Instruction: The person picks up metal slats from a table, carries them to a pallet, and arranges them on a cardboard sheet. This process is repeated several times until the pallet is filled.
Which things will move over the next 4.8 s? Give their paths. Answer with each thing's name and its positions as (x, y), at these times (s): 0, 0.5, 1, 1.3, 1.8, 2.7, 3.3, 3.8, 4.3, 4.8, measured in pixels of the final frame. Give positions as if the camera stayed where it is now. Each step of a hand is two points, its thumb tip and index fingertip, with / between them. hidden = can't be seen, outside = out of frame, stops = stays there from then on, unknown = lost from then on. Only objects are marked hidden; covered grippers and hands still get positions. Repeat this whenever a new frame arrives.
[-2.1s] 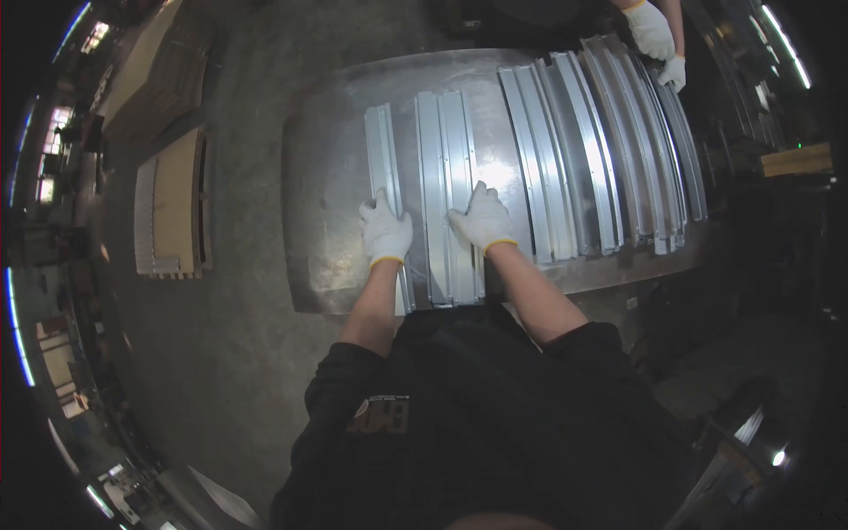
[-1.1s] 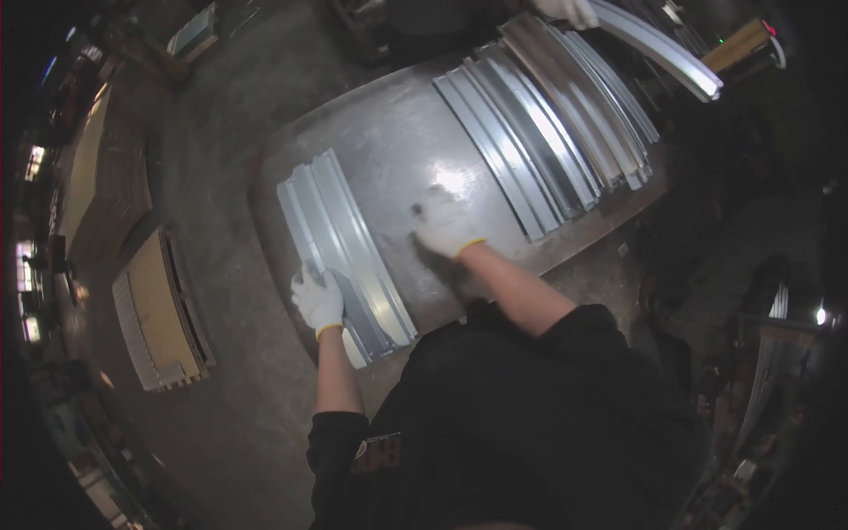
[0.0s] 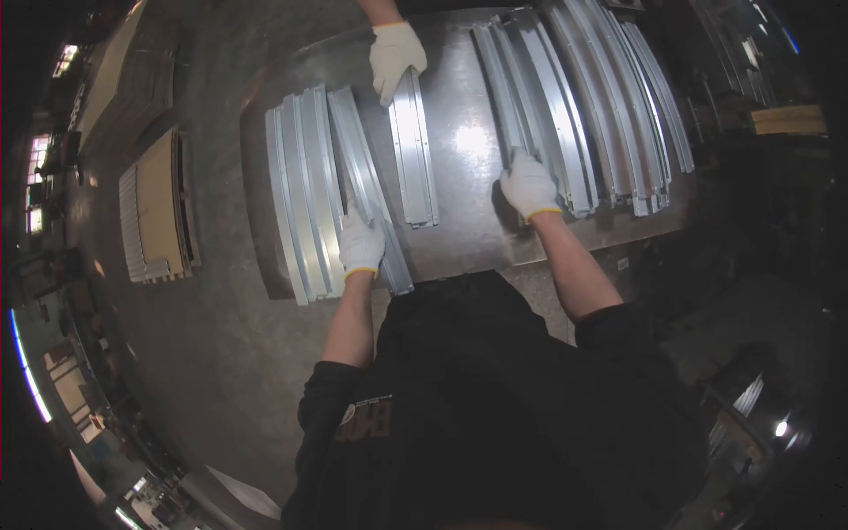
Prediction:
galvanized metal slat: (282, 209) (282, 209) (282, 209) (282, 209) (282, 209) (275, 210) (263, 210) (270, 206) stops
galvanized metal slat: (368, 189) (373, 188) (347, 202) (342, 201) (343, 200) (343, 194) (331, 193) (332, 185) stops
galvanized metal slat: (510, 126) (474, 161) (372, 182) (363, 185) (365, 185) (361, 185) (351, 188) (352, 179) stops
galvanized metal slat: (413, 143) (413, 143) (413, 143) (413, 143) (413, 143) (390, 178) (367, 182) (367, 185) hidden hidden
galvanized metal slat: hidden hidden hidden hidden hidden hidden hidden (498, 151) (450, 140) (411, 159)
left hand: (369, 219)/(349, 197) (369, 217)/(353, 195) (337, 215)/(335, 201) (332, 222)/(329, 206) (336, 226)/(337, 203) (289, 228)/(274, 217) (285, 227)/(270, 215) (299, 205)/(281, 195) (423, 216)/(417, 195) (291, 232)/(278, 228)
right hand: (512, 174)/(514, 167) (487, 213)/(493, 202) (385, 217)/(397, 209) (371, 219)/(386, 212) (356, 219)/(377, 187) (379, 230)/(412, 195) (356, 221)/(381, 193) (480, 178)/(498, 167) (449, 198)/(460, 181) (406, 191)/(425, 159)

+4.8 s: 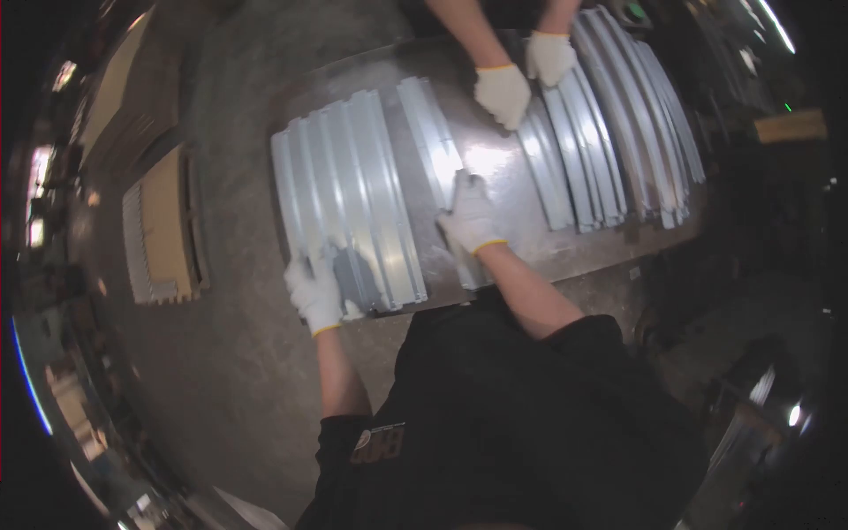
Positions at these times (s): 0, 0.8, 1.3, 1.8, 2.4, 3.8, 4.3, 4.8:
galvanized metal slat: (294, 225) (297, 234) (287, 237) (273, 237) (166, 225) (159, 271) stops
galvanized metal slat: (315, 217) (315, 217) (306, 229) (295, 226) (167, 212) (157, 262) (157, 263) (152, 269)
galvanized metal slat: (444, 179) (413, 188) stops
left hand: (321, 257)/(304, 251) (307, 250)/(289, 245) (287, 234)/(275, 224) (286, 236)/(294, 233) (173, 224)/(182, 219) (161, 268)/(163, 277) (160, 274)/(164, 276) (172, 272)/(173, 272)
right hand: (441, 212)/(460, 178) (365, 242)/(364, 219) (303, 242)/(310, 230) (282, 236)/(314, 225) (172, 219)/(182, 207) (159, 263)/(160, 254) stops

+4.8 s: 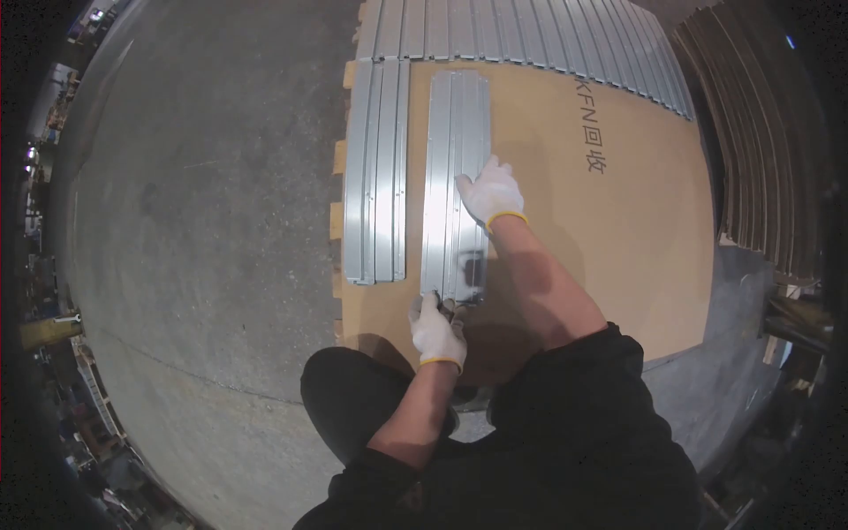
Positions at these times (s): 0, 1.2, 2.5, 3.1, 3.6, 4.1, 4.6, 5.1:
galvanized metal slat: (439, 183) (418, 175) (407, 171) stops
galvanized metal slat: (470, 185) (449, 175) stops
left hand: (431, 296)/(430, 296) (420, 286)/(407, 281) (482, 492)/(482, 470) outside unknown
right hand: (466, 175)/(489, 172) (447, 154)/(468, 155) outside outside unknown

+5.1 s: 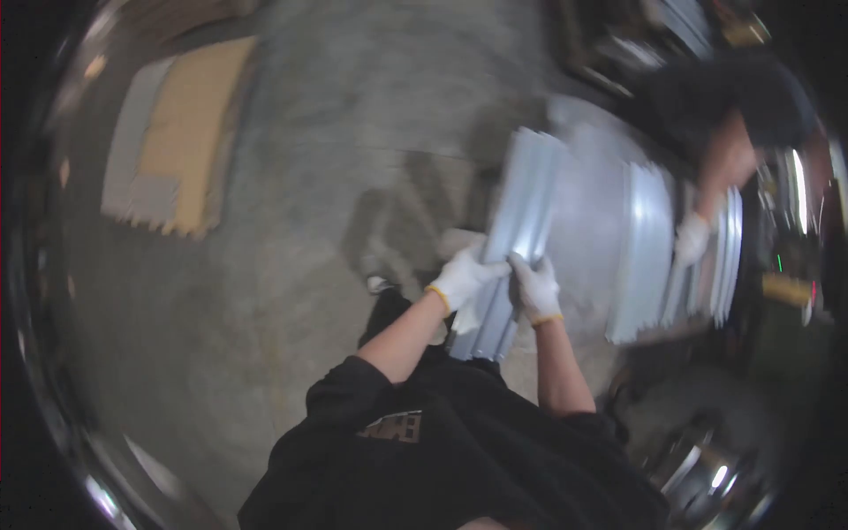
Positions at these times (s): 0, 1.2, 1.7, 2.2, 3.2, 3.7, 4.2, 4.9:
galvanized metal slat: (494, 244) (163, 155) (164, 165) (163, 165) (160, 170) (155, 173) stops
galvanized metal slat: (522, 248) (165, 142) (166, 146) (165, 151) (160, 160) (156, 164) stops
left hand: (506, 263)/(494, 247) (161, 147)/(166, 156) (166, 160)/(162, 172) (167, 156)/(162, 169) (184, 170)/(187, 173) (176, 175)/(177, 179) (173, 174)/(172, 179) (167, 161)/(167, 162)
right hand: (509, 251)/(519, 251) (161, 145)/(166, 138) (165, 147)/(169, 138) (166, 153)/(168, 145) (161, 163)/(165, 154) (159, 168)/(164, 160) (158, 169)/(162, 161) (167, 135)/(173, 133)

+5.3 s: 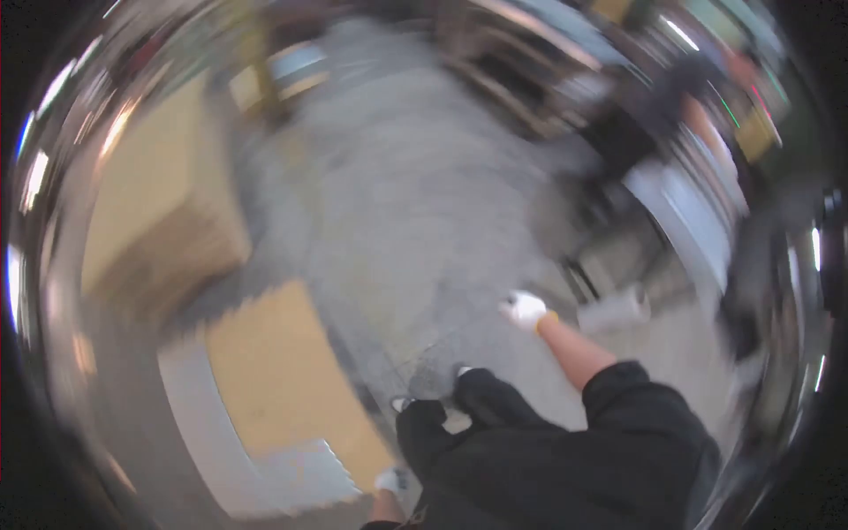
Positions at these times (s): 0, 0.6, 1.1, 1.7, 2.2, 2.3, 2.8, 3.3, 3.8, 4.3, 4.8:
galvanized metal slat: hidden (715, 254) (710, 243) (695, 261) (684, 277) (672, 287) (496, 358) (305, 438) (282, 434) stops
galvanized metal slat: hidden (720, 248) (715, 237) (702, 253) (691, 268) (681, 276) (507, 335) (295, 416) (273, 418) (275, 420) (278, 426)
left hand: (394, 468)/(399, 469) (666, 343)/(660, 340) (702, 292)/(700, 290) (699, 267)/(678, 277) (688, 284)/(677, 285) (676, 293)/(666, 294) (522, 347)/(504, 351) (307, 432)/(322, 437) (285, 429)/(293, 436) (288, 429)/(288, 435) (296, 431)/(291, 435)
right hand: (500, 306)/(506, 304) (706, 346)/(701, 343) (710, 265)/(711, 252) (701, 265)/(699, 262) (688, 281)/(680, 273) (677, 288)/(669, 280) (517, 344)/(502, 314) (307, 418)/(297, 401) (280, 419)/(270, 410) (283, 421)/(278, 412) (285, 425)/(281, 418)

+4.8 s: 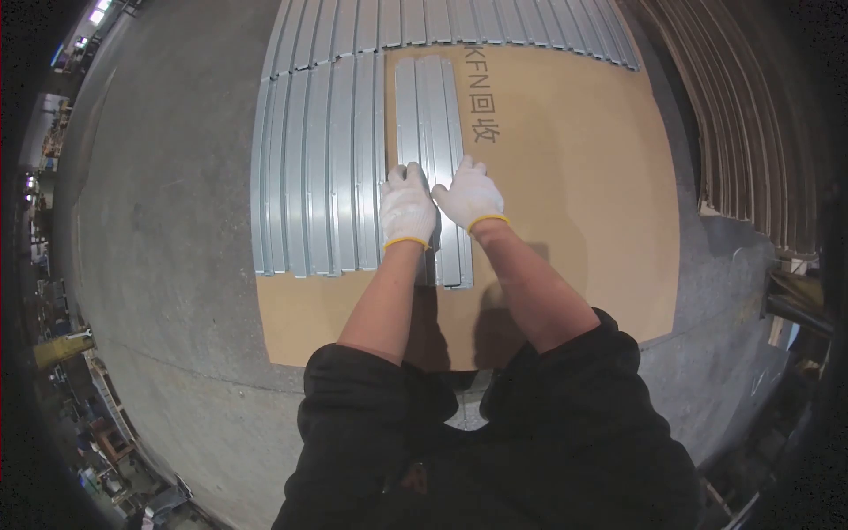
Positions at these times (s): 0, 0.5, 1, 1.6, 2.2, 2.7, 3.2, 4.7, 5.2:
galvanized metal slat: (415, 170) (403, 170) (397, 160) (398, 159) (396, 160) (395, 160) hidden hidden hidden
galvanized metal slat: (448, 170) (436, 168) (428, 157) (430, 157) (427, 158) (426, 158) hidden hidden hidden
left hand: (421, 205)/(415, 183) (424, 282)/(423, 282) (416, 269)/(417, 272) (419, 265)/(419, 270) (411, 264)/(414, 262) (426, 274)/(418, 288) (385, 435)/(383, 435) unknown
right hand: (445, 186)/(464, 177) (428, 181)/(456, 172) (419, 168)/(447, 160) (422, 168)/(447, 162) (422, 170)/(444, 166) (432, 174)/(448, 164) outside outside outside

